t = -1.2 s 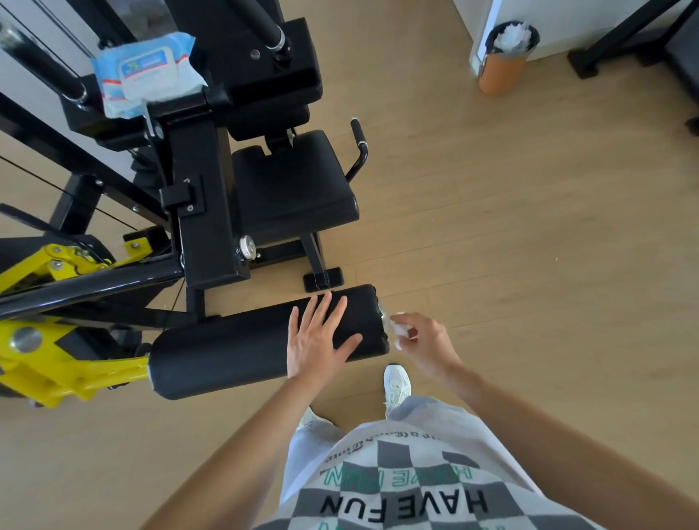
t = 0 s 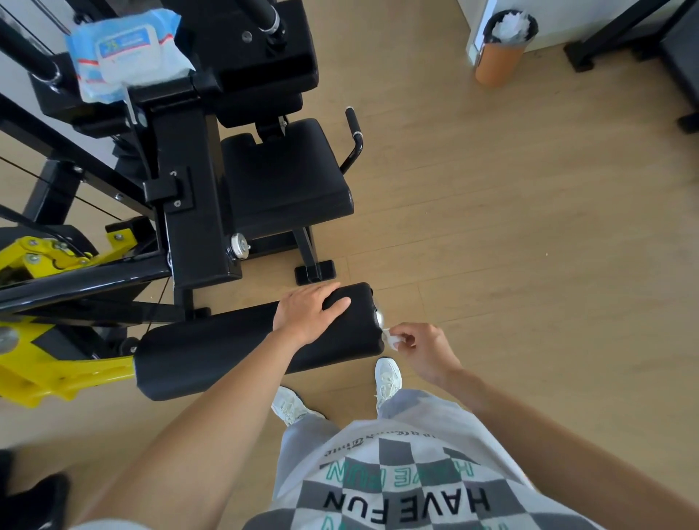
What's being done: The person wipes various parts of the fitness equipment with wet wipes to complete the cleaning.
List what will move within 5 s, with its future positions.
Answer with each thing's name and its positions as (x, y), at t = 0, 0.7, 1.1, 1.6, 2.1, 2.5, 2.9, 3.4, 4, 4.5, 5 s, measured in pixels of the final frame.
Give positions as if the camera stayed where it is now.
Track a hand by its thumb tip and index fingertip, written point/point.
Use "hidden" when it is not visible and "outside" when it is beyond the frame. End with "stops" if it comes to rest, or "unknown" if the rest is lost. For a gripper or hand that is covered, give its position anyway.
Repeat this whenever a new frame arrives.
white wet wipe: (392, 339) (389, 344) (385, 318) (388, 318) (399, 332) (388, 322) (390, 318) (401, 343) (391, 356) (418, 333) (385, 308)
left hand: (345, 296)/(338, 281) (351, 333)/(331, 297) (348, 315)/(330, 287) (347, 308)/(330, 287) (343, 296)/(327, 281) (354, 337)/(327, 300) (352, 317)/(327, 289) (351, 300)/(330, 282) (350, 291)/(335, 284) (375, 297)/(375, 283) (359, 317)/(347, 299)
right hand: (401, 345)/(390, 339) (397, 347)/(387, 335) (390, 337)/(378, 313) (394, 330)/(388, 312) (396, 337)/(398, 331) (386, 326)/(378, 316) (387, 322)/(381, 313) (397, 348)/(393, 349) (394, 361)/(393, 369) (429, 335)/(420, 327) (385, 310)/(378, 309)

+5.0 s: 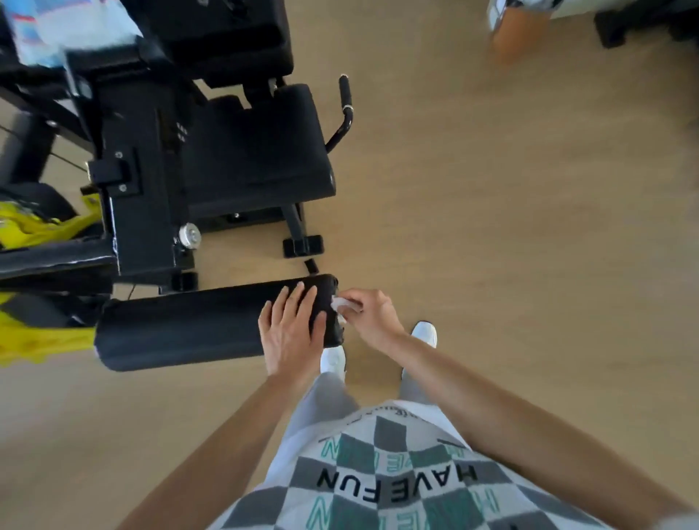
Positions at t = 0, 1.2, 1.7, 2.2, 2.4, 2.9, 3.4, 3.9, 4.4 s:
white wet wipe: (344, 305) (348, 347) (387, 293) (509, 237) (545, 207) (588, 93) outside outside outside
left hand: (316, 312)/(309, 291) (306, 312)/(300, 287) (348, 268)/(348, 252) (496, 235)/(497, 233) (539, 207)/(536, 194) (580, 89)/(579, 84) outside outside outside
right hand: (344, 307)/(338, 305) (353, 348)/(347, 357) (396, 293)/(395, 286) (519, 236)/(518, 229) (552, 206)/(553, 200) (601, 99)/(607, 82) outside outside outside

